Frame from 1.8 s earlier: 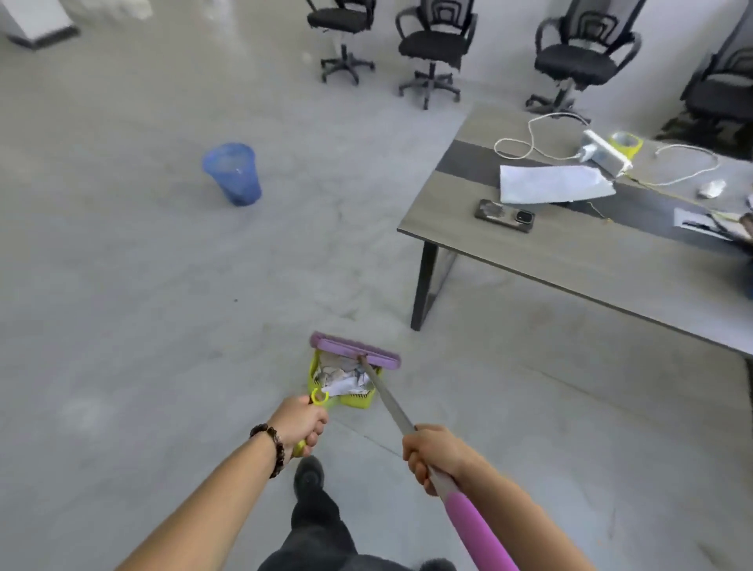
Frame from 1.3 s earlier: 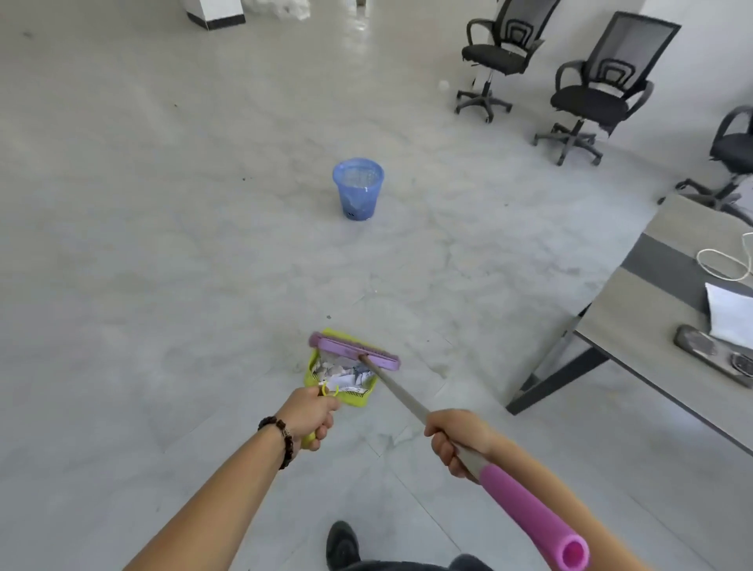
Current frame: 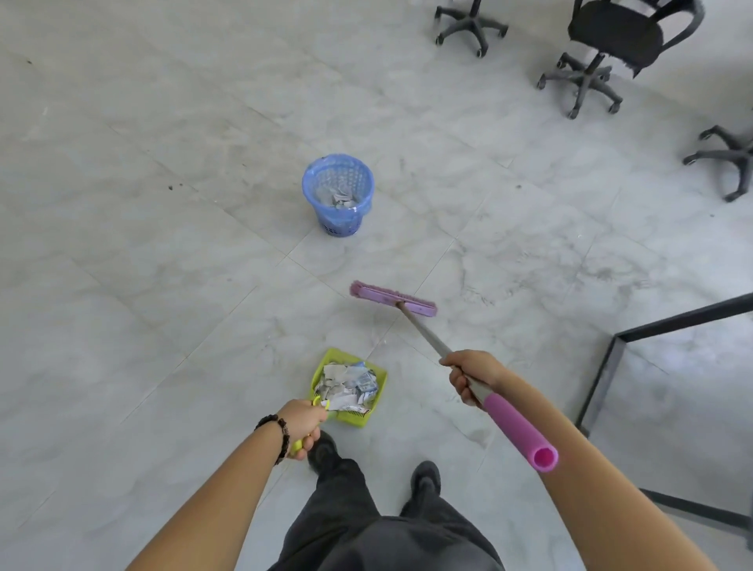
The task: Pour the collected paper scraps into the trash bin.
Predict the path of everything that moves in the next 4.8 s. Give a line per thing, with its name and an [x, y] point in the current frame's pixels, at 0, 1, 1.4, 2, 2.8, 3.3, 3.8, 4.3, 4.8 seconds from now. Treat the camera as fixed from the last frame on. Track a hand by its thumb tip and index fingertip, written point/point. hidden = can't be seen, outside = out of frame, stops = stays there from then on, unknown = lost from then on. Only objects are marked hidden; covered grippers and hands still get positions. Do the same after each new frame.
purple broom with pink grip: [438, 345] [473, 396] [468, 280] [393, 156] [438, 159] [455, 152] [465, 164] [437, 205] [427, 236]
lime green long-handled dustpan: [335, 411] [364, 394] [341, 250] [287, 132] [331, 127] [341, 125] [341, 124] [329, 111] [336, 107]
pile of paper scraps: [347, 386] [348, 344] [315, 222] [318, 170] [327, 179] [341, 174] [345, 167] [336, 168] [338, 166]
left hand: [320, 418]/[328, 416] [338, 424]/[346, 406] [317, 313]/[326, 292] [282, 176]/[296, 174] [364, 186]/[360, 188] [376, 195]/[373, 186] [375, 201]/[374, 193] [350, 213]/[351, 205] [340, 225]/[343, 217]
right hand: [445, 369]/[450, 370] [488, 426]/[495, 419] [488, 321]/[480, 298] [408, 191]/[411, 173] [451, 191]/[454, 177] [462, 177]/[478, 166] [469, 198]/[476, 185] [436, 229]/[435, 223] [426, 247]/[422, 244]

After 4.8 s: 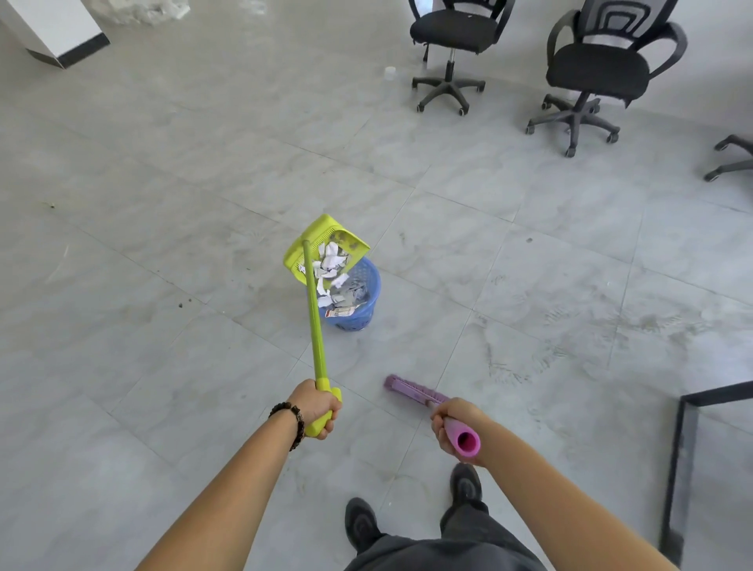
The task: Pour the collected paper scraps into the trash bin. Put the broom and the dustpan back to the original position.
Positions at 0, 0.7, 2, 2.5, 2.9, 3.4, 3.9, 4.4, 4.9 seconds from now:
purple broom with pink grip: [435, 406] [433, 410] [435, 428] [430, 426] [424, 412] [404, 414] [432, 389] [635, 267] [725, 162]
lime green long-handled dustpan: [311, 277] [305, 284] [316, 292] [313, 301] [264, 279] [230, 423] [355, 424] [497, 277] [622, 158]
pile of paper scraps: [334, 278] [337, 283] [344, 302] [344, 302] [344, 302] [344, 302] [344, 302] hidden hidden
left hand: [333, 410]/[334, 403] [342, 418]/[340, 411] [335, 450]/[335, 440] [337, 448]/[333, 443] [308, 375]/[297, 381] [270, 438]/[261, 433] [352, 421]/[350, 414] [500, 236]/[495, 229] [646, 98]/[632, 102]
right hand: [437, 422]/[432, 419] [431, 430]/[428, 425] [435, 448]/[438, 436] [424, 453]/[427, 442] [435, 406]/[417, 409] [401, 408]/[411, 398] [438, 375]/[437, 376] [652, 184]/[645, 207] outside/[748, 137]

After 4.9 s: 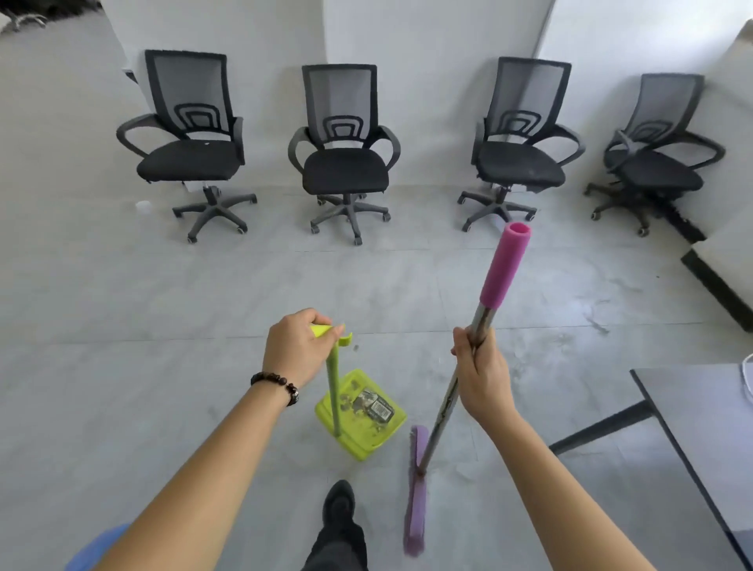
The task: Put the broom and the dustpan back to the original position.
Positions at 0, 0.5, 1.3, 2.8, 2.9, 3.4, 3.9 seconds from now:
purple broom with pink grip: [453, 389] [556, 246] [672, 148] outside outside outside outside
lime green long-handled dustpan: [349, 412] [473, 250] [610, 135] outside outside outside outside
left hand: [343, 326]/[332, 329] [504, 196]/[495, 197] [626, 115]/[620, 116] outside outside outside outside
right hand: [460, 330]/[460, 347] [585, 216]/[581, 233] [698, 132]/[692, 142] outside outside outside outside

